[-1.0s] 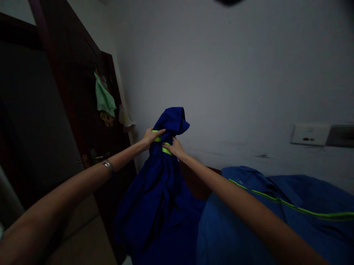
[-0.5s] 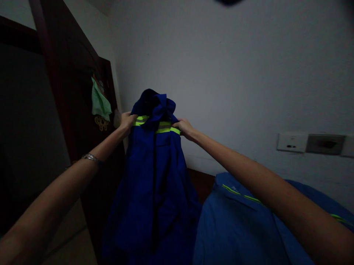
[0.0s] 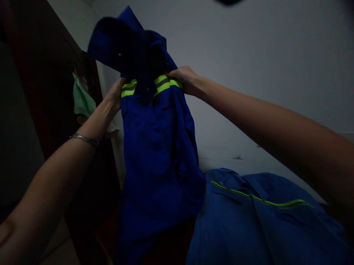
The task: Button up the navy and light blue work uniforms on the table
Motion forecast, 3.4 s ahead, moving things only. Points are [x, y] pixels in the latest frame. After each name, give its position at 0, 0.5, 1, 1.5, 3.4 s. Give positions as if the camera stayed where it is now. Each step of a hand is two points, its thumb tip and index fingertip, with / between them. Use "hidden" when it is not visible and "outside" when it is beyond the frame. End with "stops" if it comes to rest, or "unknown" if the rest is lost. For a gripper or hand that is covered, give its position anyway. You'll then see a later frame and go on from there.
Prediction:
navy work jacket with neon stripes: [156, 151] [190, 138] [205, 154] [248, 177] [286, 223]
left hand: [132, 78]/[136, 81] [163, 51]/[169, 50] [169, 66]/[173, 60] [219, 8]/[217, 10] [263, 83]/[268, 78]
right hand: [166, 78]/[164, 76] [187, 31]/[186, 31] [216, 46]/[217, 44] outside outside

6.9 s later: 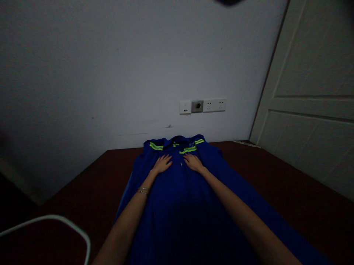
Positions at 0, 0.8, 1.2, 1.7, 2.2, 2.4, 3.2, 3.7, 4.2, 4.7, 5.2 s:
navy work jacket with neon stripes: [187, 196] [185, 188] [185, 186] [184, 183] [183, 180] [183, 179] [181, 174] stops
left hand: [172, 162]/[172, 157] [172, 163]/[172, 158] [173, 160]/[173, 157] [175, 148]/[177, 147] [177, 149]/[176, 147] [174, 147]/[175, 145] [161, 141]/[156, 133] [167, 137]/[166, 135] [177, 148]/[177, 147] [177, 149]/[177, 148] [174, 143]/[175, 142]
right hand: [184, 160]/[183, 157] [185, 152]/[183, 145] [187, 152]/[185, 145] [185, 151]/[185, 143] [184, 141]/[186, 140] [185, 136]/[185, 136] [178, 138]/[180, 134] [178, 142]/[183, 143] [182, 148]/[180, 147] [182, 144]/[180, 143] [182, 144]/[182, 143]

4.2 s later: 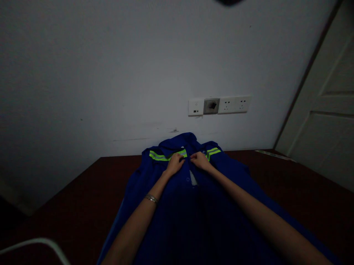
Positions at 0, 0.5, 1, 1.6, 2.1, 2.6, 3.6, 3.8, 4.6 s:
right hand: [192, 160]/[189, 159] [192, 155]/[189, 154] [193, 156]/[192, 154] [197, 165]/[193, 161] [196, 157]/[194, 152] [194, 158]/[191, 153] [194, 160]/[190, 155] stops

